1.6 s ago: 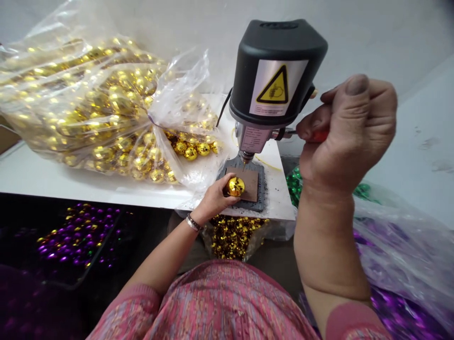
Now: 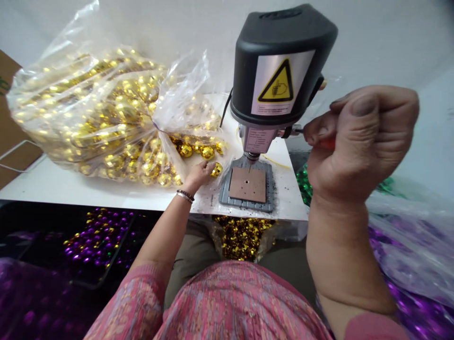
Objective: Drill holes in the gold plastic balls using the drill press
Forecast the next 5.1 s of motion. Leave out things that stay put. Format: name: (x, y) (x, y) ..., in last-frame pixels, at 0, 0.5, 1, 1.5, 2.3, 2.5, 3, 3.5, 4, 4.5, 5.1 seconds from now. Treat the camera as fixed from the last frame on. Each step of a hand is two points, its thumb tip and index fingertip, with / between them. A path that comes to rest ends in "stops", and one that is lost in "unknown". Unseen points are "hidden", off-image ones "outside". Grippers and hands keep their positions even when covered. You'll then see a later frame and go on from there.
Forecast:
drill press lever with red handle: (326, 143) (327, 142) (337, 122) (341, 110) (318, 156) (311, 158) (306, 158) (309, 149) (338, 108) (335, 112) (332, 116)
gold plastic ball: (216, 170) (220, 168) (247, 176) (257, 177) (254, 177) (252, 177) (250, 177) (249, 177) (229, 200) (209, 218) hidden
left hand: (215, 163)/(213, 167) (221, 168)/(215, 159) (246, 183)/(240, 169) (250, 187)/(249, 167) (250, 187)/(248, 166) (250, 188)/(249, 166) (251, 188)/(250, 167) (251, 189)/(250, 168) (239, 207)/(238, 184) (234, 219)/(229, 194) (215, 181)/(215, 172)
right hand: (364, 100)/(336, 104) (366, 101)/(332, 112) (372, 54)/(342, 89) (370, 38)/(349, 75) (329, 141)/(302, 151) (330, 150)/(303, 155) (338, 160)/(308, 162) (357, 135)/(319, 146) (374, 28)/(338, 70) (368, 46)/(340, 62) (374, 42)/(340, 78)

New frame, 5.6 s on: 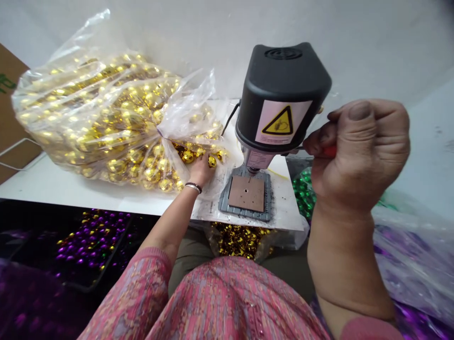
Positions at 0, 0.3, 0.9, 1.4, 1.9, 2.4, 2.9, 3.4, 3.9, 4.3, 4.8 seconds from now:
drill press lever with red handle: (328, 150) (329, 141) (332, 106) (334, 109) (310, 169) (305, 172) (300, 177) (306, 165) (322, 163) stops
gold plastic ball: (211, 161) (224, 176) (240, 184) (248, 186) (249, 186) (249, 186) (249, 188) (249, 187) (244, 212) hidden hidden
gold plastic ball: (188, 157) (188, 157) (188, 157) (188, 157) (188, 157) (188, 157) (188, 157) (188, 157) (188, 157) (199, 168) (208, 175)
left hand: (214, 168)/(211, 156) (223, 171)/(226, 174) (246, 187)/(239, 178) (251, 196)/(247, 176) (251, 196)/(249, 179) (252, 196)/(250, 179) (251, 197)/(248, 177) (252, 198)/(249, 179) (244, 226)/(247, 203) (201, 169)/(201, 161) (213, 175)/(210, 175)
right hand: (359, 105)/(329, 118) (361, 89)/(332, 107) outside/(340, 74) (351, 48)/(339, 80) (325, 158)/(306, 164) (315, 171)/(298, 170) (313, 184)/(301, 182) (345, 157)/(320, 162) (360, 121)/(331, 131) (355, 125)/(329, 132) (353, 131)/(332, 136)

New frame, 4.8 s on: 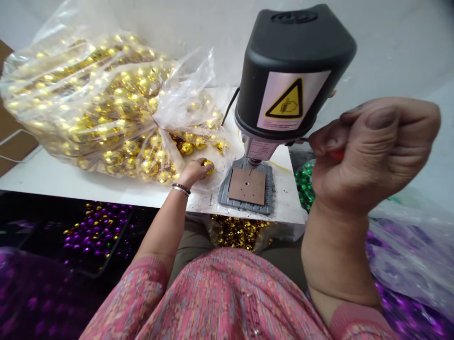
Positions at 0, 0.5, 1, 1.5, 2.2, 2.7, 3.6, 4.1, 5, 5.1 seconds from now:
drill press lever with red handle: (335, 154) (338, 147) (348, 82) (347, 82) (317, 163) (308, 166) (335, 141) (343, 83) (348, 85) (347, 88)
gold plastic ball: (208, 167) (226, 174) (246, 175) (260, 178) (258, 180) (251, 181) (249, 183) (239, 215) hidden hidden
gold plastic ball: (200, 144) (200, 144) (200, 144) (200, 144) (200, 144) (200, 144) (200, 144) (200, 144) (214, 157) (215, 159)
left hand: (212, 166)/(210, 166) (223, 169)/(225, 162) (243, 179)/(238, 169) (250, 188)/(247, 167) (252, 189)/(253, 169) (251, 189)/(251, 172) (251, 190)/(251, 170) (246, 218)/(251, 189) unknown
right hand: (381, 109)/(350, 118) (383, 97)/(351, 110) (377, 3)/(366, 37) (383, 2)/(365, 39) (331, 160)/(306, 162) (327, 178)/(312, 173) (395, 101)/(347, 111) (374, 16)/(359, 50) (388, 10)/(348, 49) (386, 9)/(354, 49)

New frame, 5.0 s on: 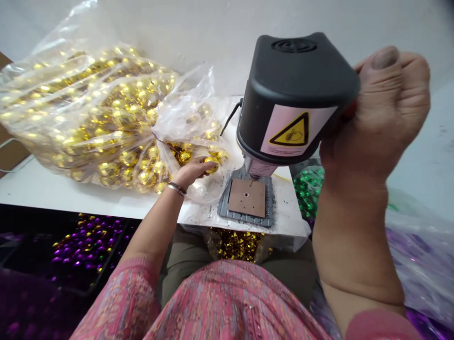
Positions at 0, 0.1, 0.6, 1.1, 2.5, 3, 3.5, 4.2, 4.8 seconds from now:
drill press lever with red handle: (350, 111) (349, 114) (348, 109) (350, 108) (314, 188) (307, 191) (356, 125) stops
gold plastic ball: (213, 168) (215, 170) (238, 187) (249, 191) (250, 191) (250, 191) (244, 202) hidden hidden
gold plastic ball: (184, 157) (184, 157) (184, 157) (184, 157) (184, 157) (184, 157) (184, 157) (186, 158) (215, 176)
right hand: (387, 47)/(349, 79) (385, 45)/(355, 79) (383, 44)/(364, 80) (387, 47)/(364, 78) (344, 197)/(315, 190) (328, 209)/(306, 201) (411, 47)/(370, 89) (417, 55)/(355, 102) (413, 66)/(367, 92)

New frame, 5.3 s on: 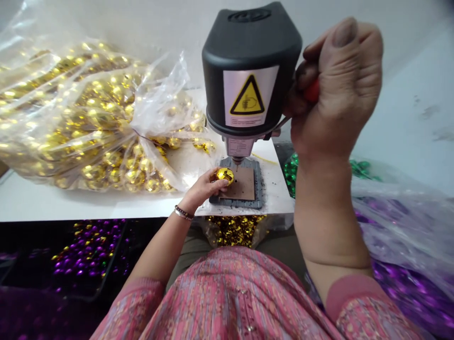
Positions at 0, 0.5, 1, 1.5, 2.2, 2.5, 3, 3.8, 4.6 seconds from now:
drill press lever with red handle: (311, 92) (315, 90) (310, 125) (285, 155) (278, 161) (305, 124) (308, 115) (302, 115) (303, 126)
gold plastic ball: (225, 177) (240, 176) (240, 177) (237, 179) (233, 180) (233, 184) (224, 223) hidden hidden
left hand: (229, 180)/(228, 172) (237, 185)/(233, 168) (239, 187)/(236, 167) (240, 187)/(238, 168) (240, 187)/(238, 168) (239, 191)/(237, 171) (236, 224)/(239, 196) (213, 157)/(210, 149) (195, 183)/(199, 173)

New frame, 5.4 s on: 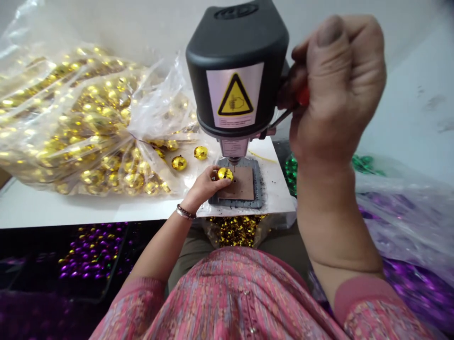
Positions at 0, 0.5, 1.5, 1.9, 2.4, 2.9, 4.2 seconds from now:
drill press lever with red handle: (302, 95) (305, 73) (276, 154) (274, 157) (293, 144) (295, 135) (300, 114)
gold plastic ball: (225, 176) (235, 177) (237, 177) (237, 177) (236, 179) (236, 220) hidden
gold plastic ball: (201, 153) (201, 153) (201, 153) (201, 153) (201, 153) (201, 153) (221, 172)
left hand: (230, 180)/(223, 169) (238, 186)/(235, 169) (240, 187)/(238, 170) (240, 187)/(237, 171) (239, 190)/(235, 170) (233, 220)/(234, 196) (225, 177)/(217, 168)

